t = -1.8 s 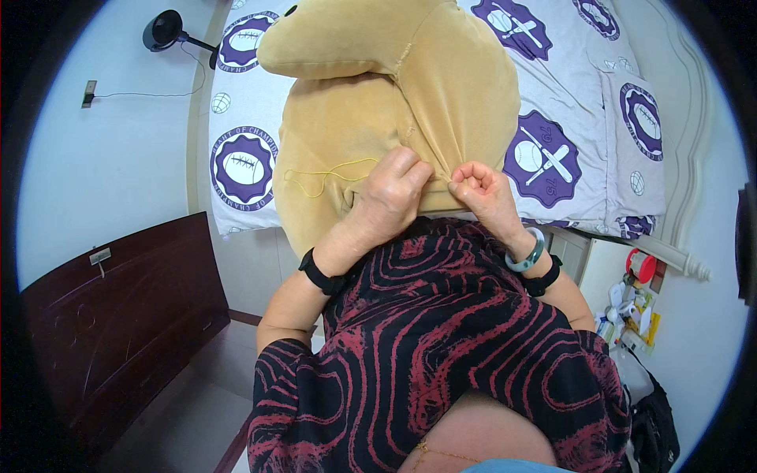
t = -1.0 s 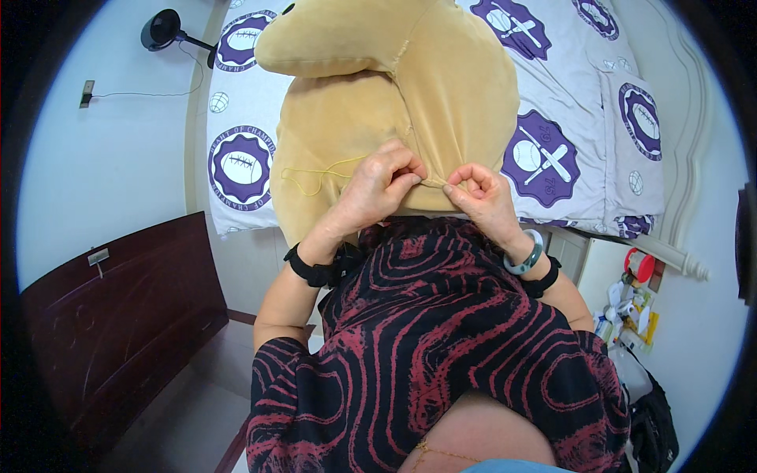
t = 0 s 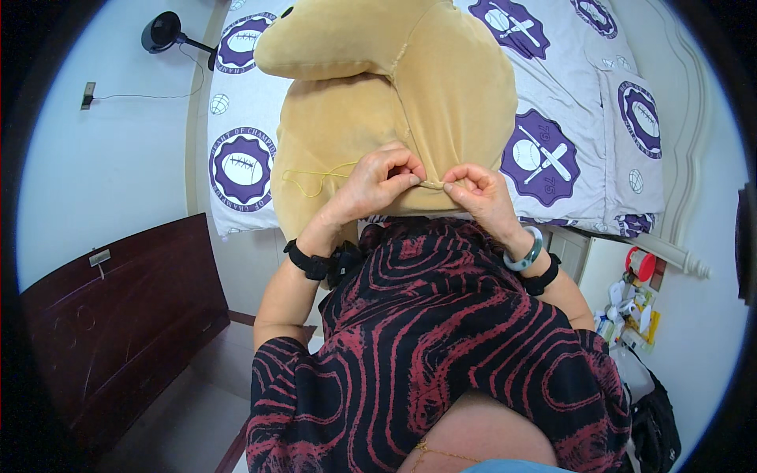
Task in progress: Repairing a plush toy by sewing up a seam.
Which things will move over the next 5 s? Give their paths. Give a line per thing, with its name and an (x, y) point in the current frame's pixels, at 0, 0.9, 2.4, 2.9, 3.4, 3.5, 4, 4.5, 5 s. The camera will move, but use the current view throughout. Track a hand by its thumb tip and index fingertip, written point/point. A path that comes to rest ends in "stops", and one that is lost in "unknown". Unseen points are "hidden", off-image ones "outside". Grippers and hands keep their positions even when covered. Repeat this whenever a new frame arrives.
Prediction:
sewing needle with yellow thread: (427, 182) (430, 190) (186, 173) (102, 360) (104, 350) (104, 342) (424, 162) (428, 156) (420, 162)
left hand: (416, 180)/(417, 177) (423, 187)/(422, 184) (184, 171)/(207, 181) (104, 362)/(119, 368) (106, 350)/(120, 358) (105, 342)/(119, 350) (407, 169)/(411, 157) (425, 163)/(425, 156) (415, 164)/(413, 160)
right hand: (447, 185)/(445, 184) (443, 190)/(439, 188) (448, 175)/(448, 173) (461, 190)/(461, 187) unknown

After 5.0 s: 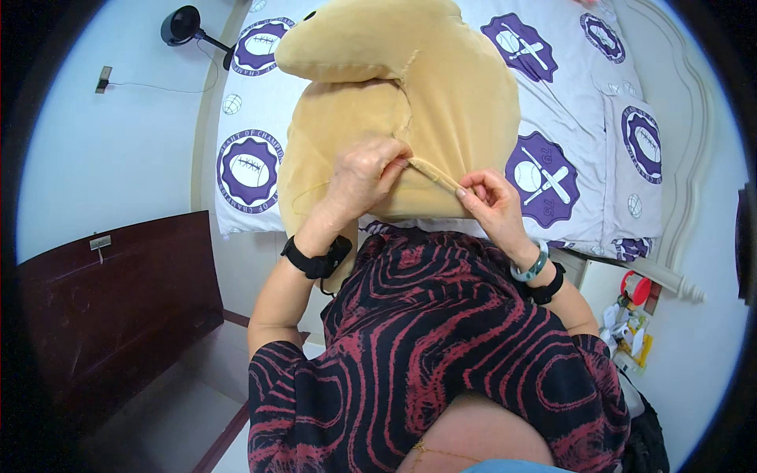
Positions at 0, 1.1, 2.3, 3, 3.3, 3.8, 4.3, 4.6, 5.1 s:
sewing needle with yellow thread: (410, 158) (439, 176) (445, 177) (462, 181) (453, 182) (447, 181) (447, 181) (444, 183) (442, 186)
left hand: (405, 160)/(403, 155) (419, 181)/(427, 174) (423, 183)/(433, 176) (446, 184)/(447, 178) (433, 177)/(439, 173) stops

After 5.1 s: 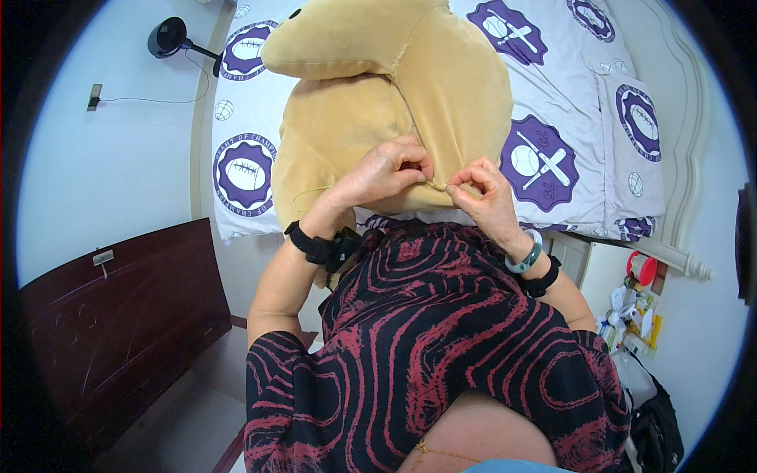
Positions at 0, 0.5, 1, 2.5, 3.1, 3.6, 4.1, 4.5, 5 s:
sewing needle with yellow thread: (431, 182) (431, 184) (435, 186) (68, 331) (63, 345) (59, 313) (405, 144) (423, 144) (440, 164)
left hand: (422, 177)/(425, 174) (420, 180)/(425, 176) (426, 182)/(428, 180) (80, 340)/(86, 338) (68, 345)/(86, 352) (61, 303)/(78, 317) (383, 156)/(388, 136) (418, 146)/(416, 146) (422, 165)/(423, 158)
right hand: (452, 189)/(456, 185) (451, 190)/(456, 185) (448, 190)/(450, 185) (452, 184)/(456, 179) (454, 185)/(459, 179) (455, 187)/(460, 183) (456, 188)/(463, 175) stops

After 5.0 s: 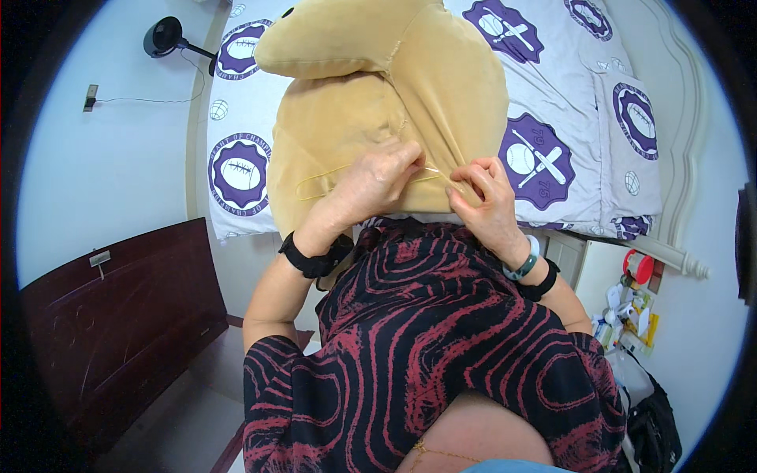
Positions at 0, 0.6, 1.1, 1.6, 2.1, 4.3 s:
sewing needle with yellow thread: (432, 169) (434, 173) (436, 172) (444, 172) (449, 177) (435, 176)
left hand: (412, 171)/(414, 163) (420, 171)/(421, 167) (419, 171)/(421, 167) (428, 174)/(432, 165) (435, 172)/(436, 168) (421, 175)/(420, 172)

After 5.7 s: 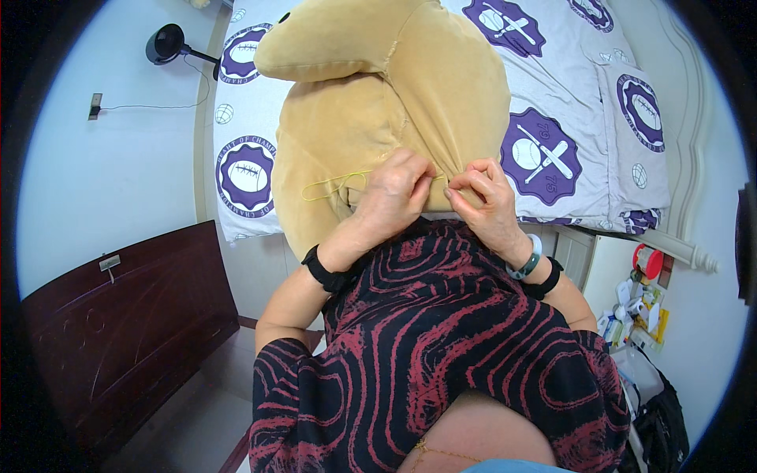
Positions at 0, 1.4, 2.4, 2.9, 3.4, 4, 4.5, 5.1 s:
sewing needle with yellow thread: (438, 176) (440, 179) (440, 182) (440, 181) (445, 171) (90, 306) (80, 346) (85, 249)
left hand: (428, 177)/(427, 173) (427, 175)/(427, 171) (431, 183)/(430, 180) (436, 184)/(443, 173) (436, 176)/(436, 170) (103, 309)/(101, 306) (85, 344)/(97, 354) (95, 247)/(99, 245)
right hand: (452, 192)/(457, 185) (460, 188)/(465, 185) (452, 188)/(457, 182) (449, 186)/(453, 179) (447, 184)/(451, 175) (447, 188)/(459, 147) (451, 187)/(461, 149) (467, 181)/(475, 182)

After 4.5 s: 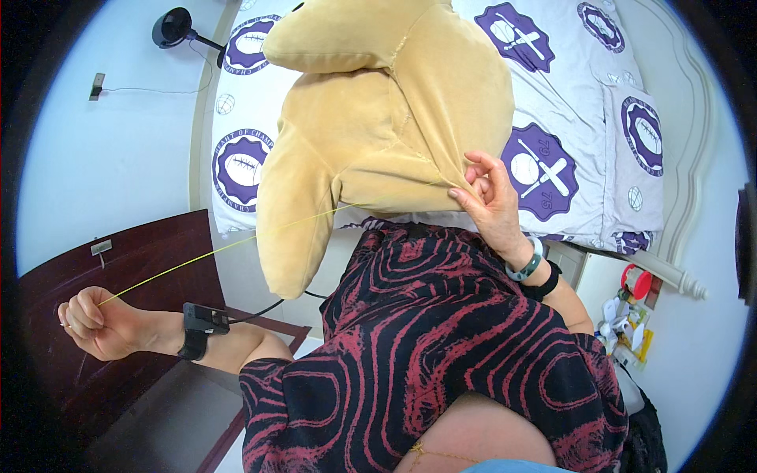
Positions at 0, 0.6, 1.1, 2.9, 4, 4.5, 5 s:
sewing needle with yellow thread: (63, 324) (75, 221) (441, 165) (436, 190) (437, 190) (446, 187) (451, 186)
left hand: (68, 323)/(79, 334) (86, 221)/(90, 218) (428, 171)/(426, 163) (412, 188)/(418, 181) (416, 190)/(422, 183) (425, 193)/(431, 186) (434, 188)/(438, 182)
right hand: (453, 192)/(467, 156) (468, 188)/(476, 190) (470, 182)/(473, 179) (460, 201)/(465, 195) stops

